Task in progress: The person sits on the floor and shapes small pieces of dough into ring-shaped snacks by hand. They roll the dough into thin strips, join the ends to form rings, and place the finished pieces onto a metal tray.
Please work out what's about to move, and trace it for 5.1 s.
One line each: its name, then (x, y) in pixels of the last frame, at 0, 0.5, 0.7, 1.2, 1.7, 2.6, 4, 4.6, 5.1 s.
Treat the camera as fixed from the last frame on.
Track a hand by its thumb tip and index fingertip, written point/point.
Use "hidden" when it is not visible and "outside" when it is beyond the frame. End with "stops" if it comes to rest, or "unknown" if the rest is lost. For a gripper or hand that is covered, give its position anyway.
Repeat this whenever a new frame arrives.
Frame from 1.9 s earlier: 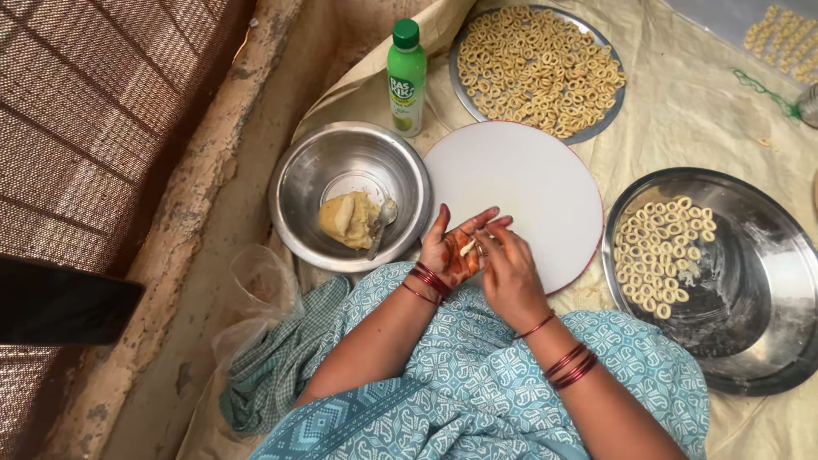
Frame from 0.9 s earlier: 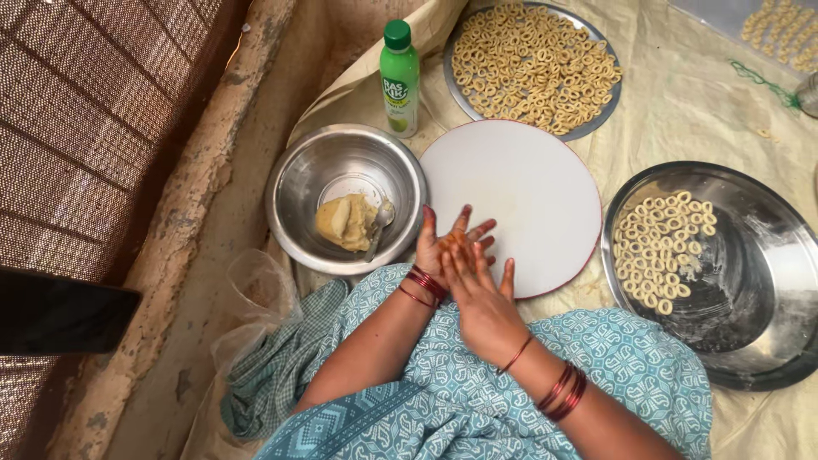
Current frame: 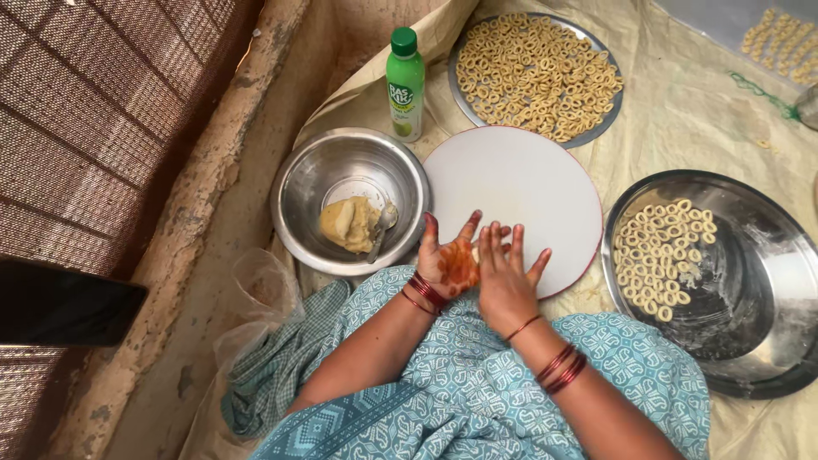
small piece of dough: (476, 254) (472, 256) (471, 257) (467, 259) (457, 263) (454, 260) hidden hidden hidden
left hand: (421, 210)/(477, 212) (420, 213)/(477, 212) (420, 209)/(480, 209) (417, 210)/(483, 208) (416, 209)/(486, 206) (415, 211)/(489, 210) (436, 222)/(497, 223) (434, 224)/(500, 225) (428, 221)/(487, 213)
right hand: (481, 288)/(477, 239) (474, 294)/(465, 240) (473, 297)/(462, 246) (473, 291)/(474, 238) (475, 293)/(474, 240) (459, 267)/(465, 253) (462, 241)/(472, 207) (459, 247)/(472, 210) (442, 245)/(455, 210)

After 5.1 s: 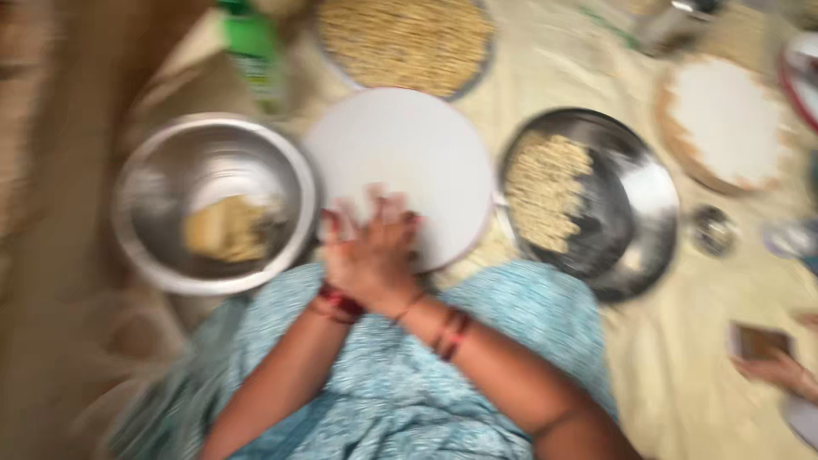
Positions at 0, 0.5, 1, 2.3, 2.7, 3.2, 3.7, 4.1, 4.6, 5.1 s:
small piece of dough: hidden (375, 272) (379, 267) (388, 267) (381, 249) (398, 213) (400, 222) stops
left hand: (321, 215)/(385, 194) (326, 215)/(401, 206) (322, 209)/(396, 196) (335, 210)/(415, 213) (334, 212)/(398, 208) (382, 219)/(388, 209) (394, 227)/(392, 219) (401, 232)/(400, 218) (393, 222)/(401, 216) (400, 229)/(404, 227)
right hand: (343, 239)/(349, 198) (369, 222)/(377, 184) (391, 217)/(396, 177) (405, 209)/(414, 177) (384, 254)/(382, 239) (417, 214)/(416, 209) (414, 218)/(410, 215) (413, 219)/(405, 218) stops

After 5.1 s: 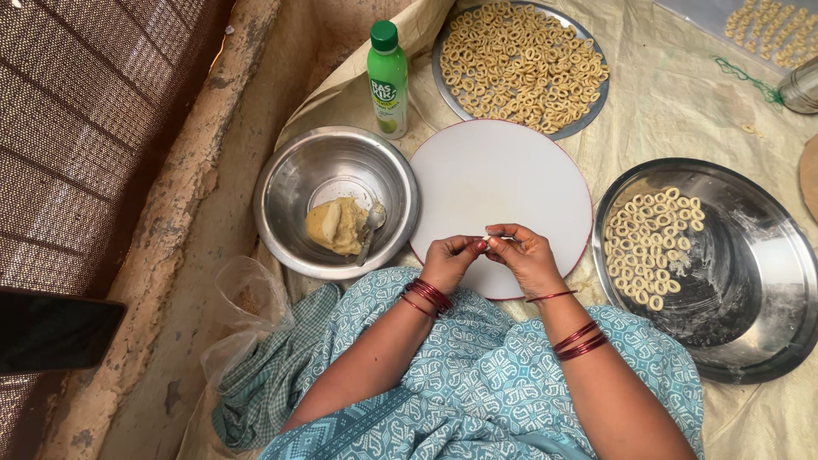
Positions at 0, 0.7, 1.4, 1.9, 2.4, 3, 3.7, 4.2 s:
left hand: (483, 245)/(486, 244) (468, 239)/(477, 251) (477, 242)/(481, 244) (477, 243)/(481, 246) (473, 238)/(481, 248) (475, 241)/(479, 247) (474, 236)/(477, 249) (452, 223)/(471, 237)

